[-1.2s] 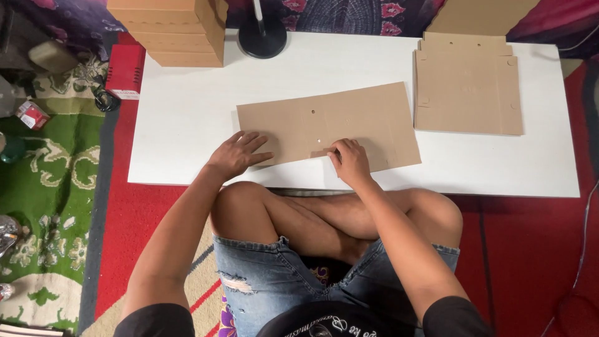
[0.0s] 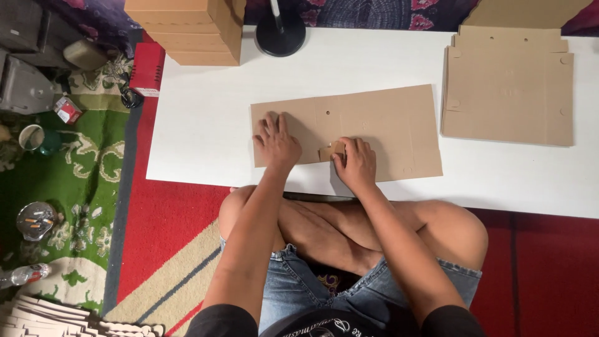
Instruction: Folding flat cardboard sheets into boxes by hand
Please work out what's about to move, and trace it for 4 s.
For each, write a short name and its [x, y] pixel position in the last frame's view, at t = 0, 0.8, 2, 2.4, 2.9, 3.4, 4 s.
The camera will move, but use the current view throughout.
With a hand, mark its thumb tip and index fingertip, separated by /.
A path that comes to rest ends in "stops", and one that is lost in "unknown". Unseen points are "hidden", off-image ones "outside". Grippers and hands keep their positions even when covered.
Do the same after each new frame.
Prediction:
left hand: [290, 139]/[281, 117] [293, 163]/[294, 128] [269, 140]/[266, 124] [256, 141]/[256, 134] [259, 139]/[256, 131] [262, 129]/[262, 125] [267, 131]/[268, 134]
right hand: [334, 156]/[340, 141] [356, 143]/[360, 141] [339, 151]/[342, 143] [340, 152]/[342, 144] [340, 152]/[342, 144] [340, 153]/[341, 144] [345, 152]/[346, 131]

